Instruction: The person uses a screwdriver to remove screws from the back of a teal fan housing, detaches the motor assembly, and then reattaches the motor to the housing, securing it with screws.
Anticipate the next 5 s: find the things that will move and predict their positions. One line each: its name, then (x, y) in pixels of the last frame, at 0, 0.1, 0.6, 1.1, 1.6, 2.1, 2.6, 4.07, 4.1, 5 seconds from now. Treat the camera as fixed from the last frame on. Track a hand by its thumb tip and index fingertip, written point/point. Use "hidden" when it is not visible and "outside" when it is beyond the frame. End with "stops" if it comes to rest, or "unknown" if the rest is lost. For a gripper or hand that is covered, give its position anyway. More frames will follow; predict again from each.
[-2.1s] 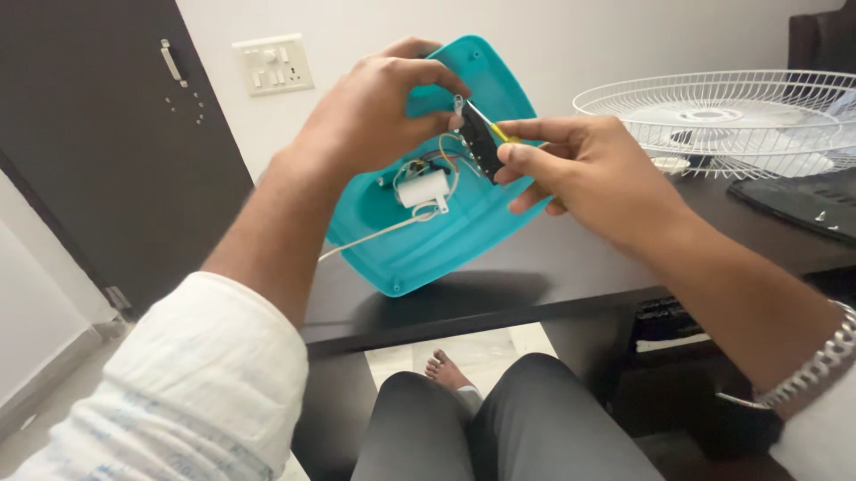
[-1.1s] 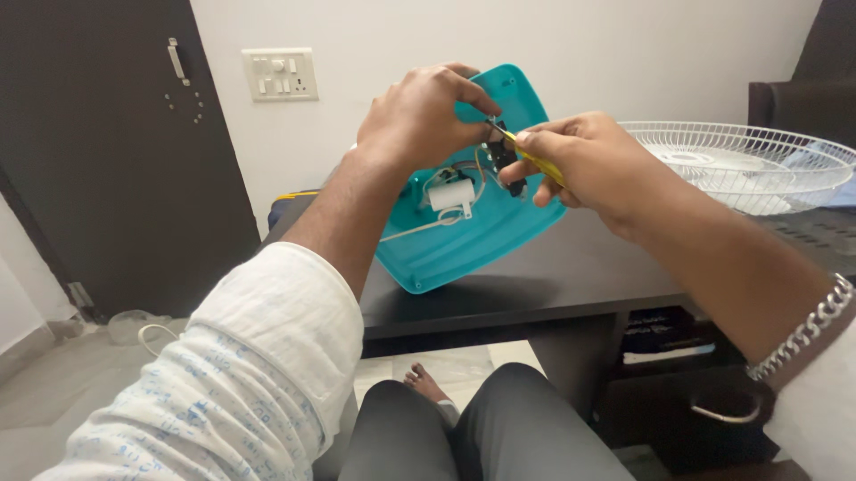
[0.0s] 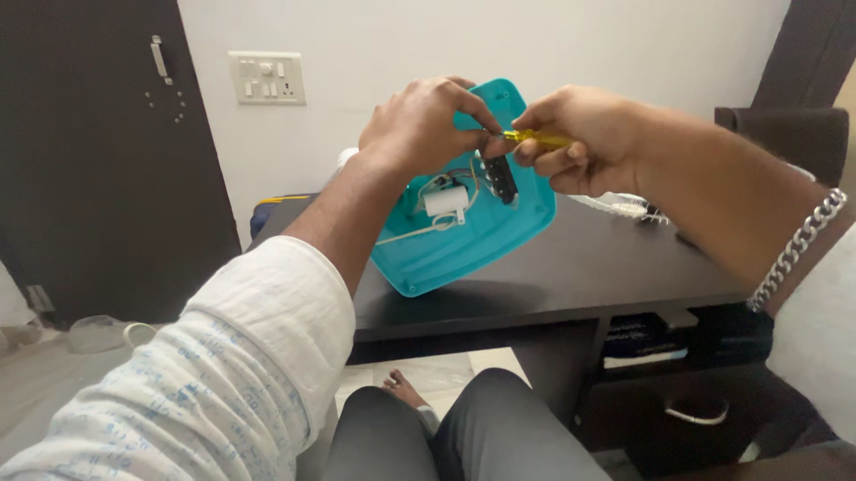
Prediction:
yellow screwdriver: (528, 136) (526, 134) (528, 127) (531, 119) (525, 125) (523, 139) (531, 141) (523, 122) (516, 122) (525, 135)
right hand: (523, 121)/(498, 155) (522, 121)/(493, 155) (499, 155)/(524, 168) (549, 90)/(516, 126) (530, 115)/(530, 145) (530, 143)/(524, 158) (537, 132)/(509, 168) (528, 112)/(529, 138) (525, 115)/(527, 143) (528, 124)/(502, 154)

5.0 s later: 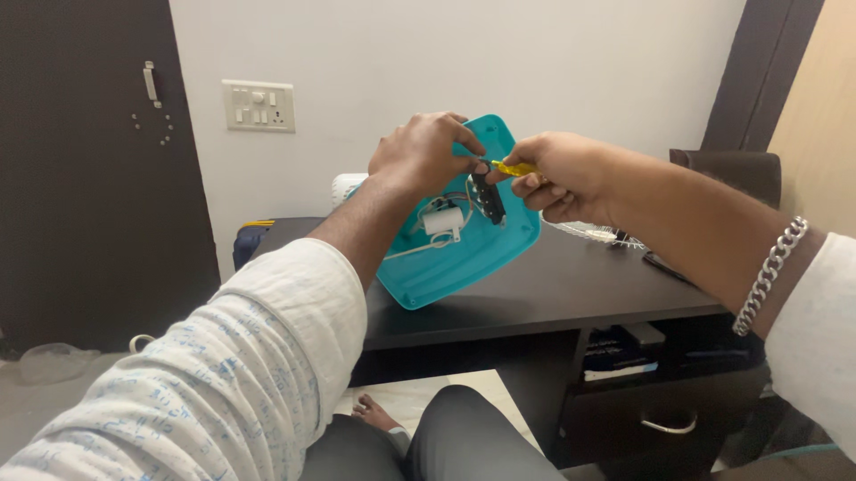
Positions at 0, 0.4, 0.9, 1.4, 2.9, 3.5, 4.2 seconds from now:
yellow screwdriver: (512, 168) (512, 160) (510, 155) (508, 150) (516, 140) (512, 151) (509, 142)
right hand: (515, 158)/(492, 184) (512, 152)/(494, 175) (493, 168)/(523, 190) (501, 139)/(530, 124) (516, 142)/(527, 125) (531, 159)/(516, 159) (499, 146)/(526, 135)

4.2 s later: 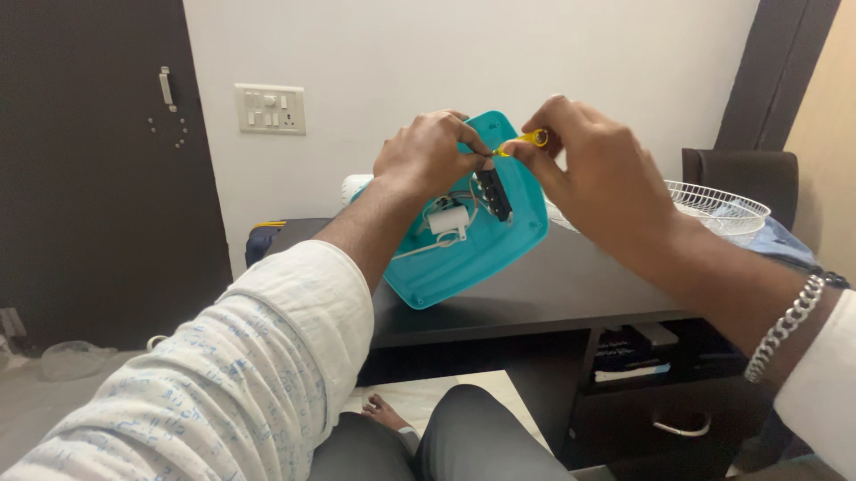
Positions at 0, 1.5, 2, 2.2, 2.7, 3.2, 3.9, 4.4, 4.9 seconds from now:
yellow screwdriver: (519, 143) (520, 143) (517, 151) (522, 145) (517, 148) (577, 128) (550, 163) (538, 166) (536, 153)
right hand: (509, 148)/(536, 136) (547, 141)/(528, 128) (532, 151)/(534, 130) (535, 151)/(522, 121) (528, 152)/(510, 111) (562, 130)/(556, 119) (537, 155)/(545, 147) (520, 170)/(530, 157) (515, 165)/(538, 125)

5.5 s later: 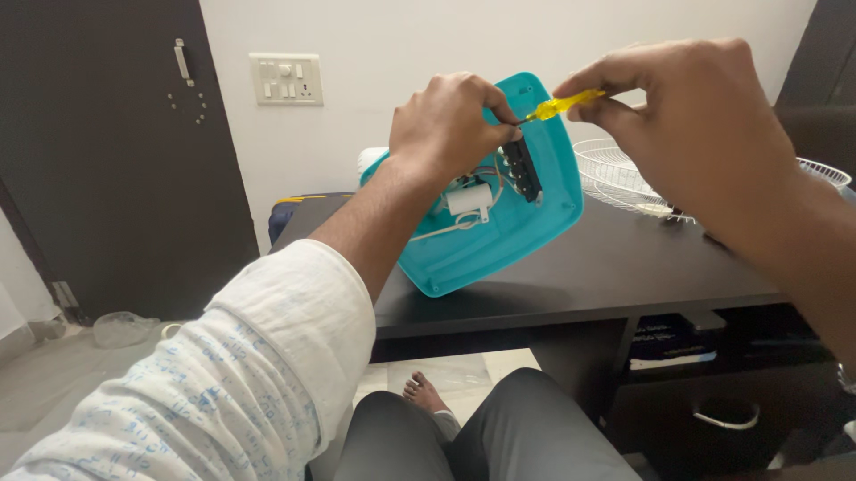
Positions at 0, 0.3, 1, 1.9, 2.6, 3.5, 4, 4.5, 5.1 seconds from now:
yellow screwdriver: (555, 107) (544, 118) (545, 113) (602, 88) (573, 152) (570, 148) (573, 146) (615, 158) outside
teal fan body with white motor: (479, 195) (480, 196) (478, 197) (478, 198) (477, 200) (484, 201) (485, 201) (499, 177) (499, 177)
small metal screw: hidden hidden hidden hidden hidden (526, 142) (523, 138) (571, 121) (722, 211)
left hand: (516, 138)/(508, 121) (516, 139)/(512, 123) (513, 148)/(511, 126) (516, 139)/(505, 132) (517, 149)/(514, 126) (519, 142)/(516, 125) (518, 143)/(518, 125) (568, 138)/(563, 102) (766, 266)/(763, 252)
right hand: (584, 111)/(571, 90) (561, 114)/(550, 77) (574, 115)/(550, 82) (590, 97)/(585, 74) (538, 154)/(547, 141) (535, 156)/(530, 147) (531, 149)/(528, 147) (582, 123)/(564, 140) (827, 233)/(826, 223)

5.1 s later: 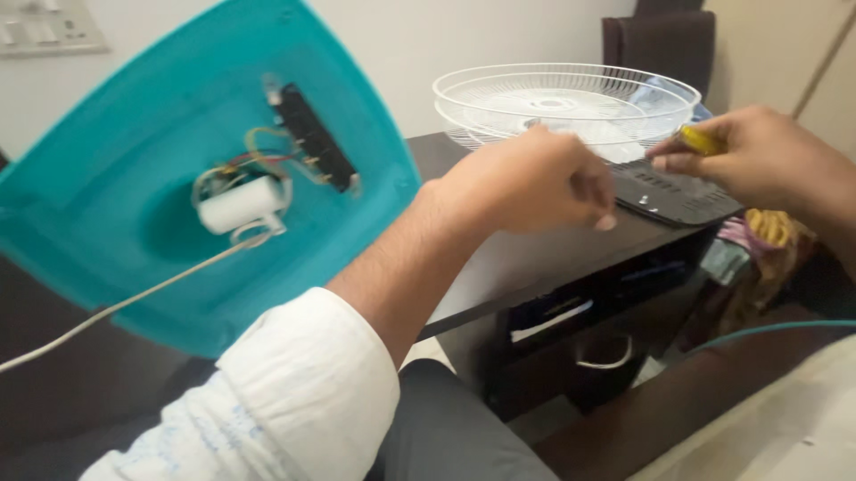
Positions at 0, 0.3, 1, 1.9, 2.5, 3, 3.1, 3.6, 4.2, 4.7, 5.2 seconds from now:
yellow screwdriver: (704, 143) (655, 162) (608, 138) (450, 156) (427, 212) (422, 221) (420, 228) (395, 231) (345, 260) (267, 345) (417, 162)
black switch block: (314, 138) (314, 138) (314, 138) (371, 167) (351, 222) (352, 233) (349, 241) (347, 253) (270, 318) (144, 397) (131, 382)
white cylindrical capacitor: (241, 206) (241, 206) (241, 206) (241, 206) (298, 235) (242, 299) (218, 294) (230, 292) (154, 365) (98, 369) hidden
small metal screw: (570, 162) (617, 181) hidden hidden hidden hidden hidden hidden hidden hidden hidden
left hand: (605, 227)/(603, 209) (569, 215)/(563, 205) (556, 182)/(559, 165) (257, 299)/(187, 253) (336, 251)/(285, 153) (294, 287)/(250, 226) (257, 294)/(222, 224) (259, 293)/(238, 260) (172, 327)/(168, 292) (104, 383)/(114, 293) (287, 314)/(49, 195)
right hand: (660, 171)/(659, 159) (634, 187)/(630, 173) (571, 145)/(569, 158) (400, 179)/(416, 158) (385, 228)/(390, 215) (383, 233)/(386, 222) (383, 246)/(386, 232) (371, 235)/(341, 203) (298, 291)/(295, 271) (216, 382)/(232, 281) (354, 189)/(392, 136)

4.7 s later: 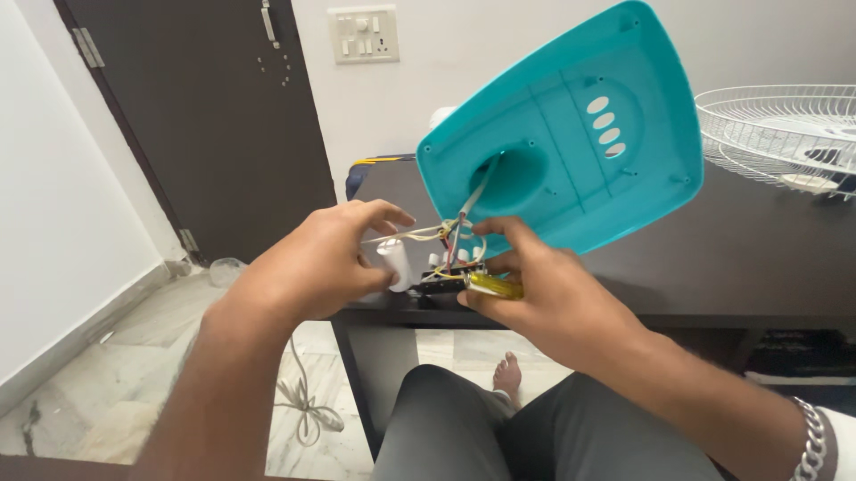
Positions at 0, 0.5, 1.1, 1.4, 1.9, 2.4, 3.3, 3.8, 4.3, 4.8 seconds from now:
yellow screwdriver: (498, 286) (676, 153) (691, 159) (638, 189) (602, 201) (730, 105) (683, 120) (675, 95) (649, 101) (643, 145)
teal fan body with white motor: (562, 147) (562, 147) (531, 157) (483, 163) (468, 159) (467, 162) (440, 147) (429, 151) (418, 143) (412, 143)
black switch block: (448, 282) (434, 273) (417, 263) (361, 282) (343, 222) (355, 205) stops
white cylindrical capacitor: (395, 265) hidden hidden hidden hidden (345, 196) stops
left hand: (396, 276)/(407, 218) (522, 264)/(406, 140) (439, 277)/(402, 175) (382, 258)/(372, 194) (368, 210)/(355, 155) (349, 141)/(331, 107) (359, 86)/(344, 72) unknown
right hand: (461, 299)/(478, 230) (605, 170)/(649, 127) (643, 164)/(640, 175) (584, 206)/(593, 208) (558, 212)/(557, 210) (685, 104)/(695, 126) (633, 136)/(671, 147) (638, 97)/(642, 125) (624, 101)/(616, 133) (641, 102)/(612, 134)

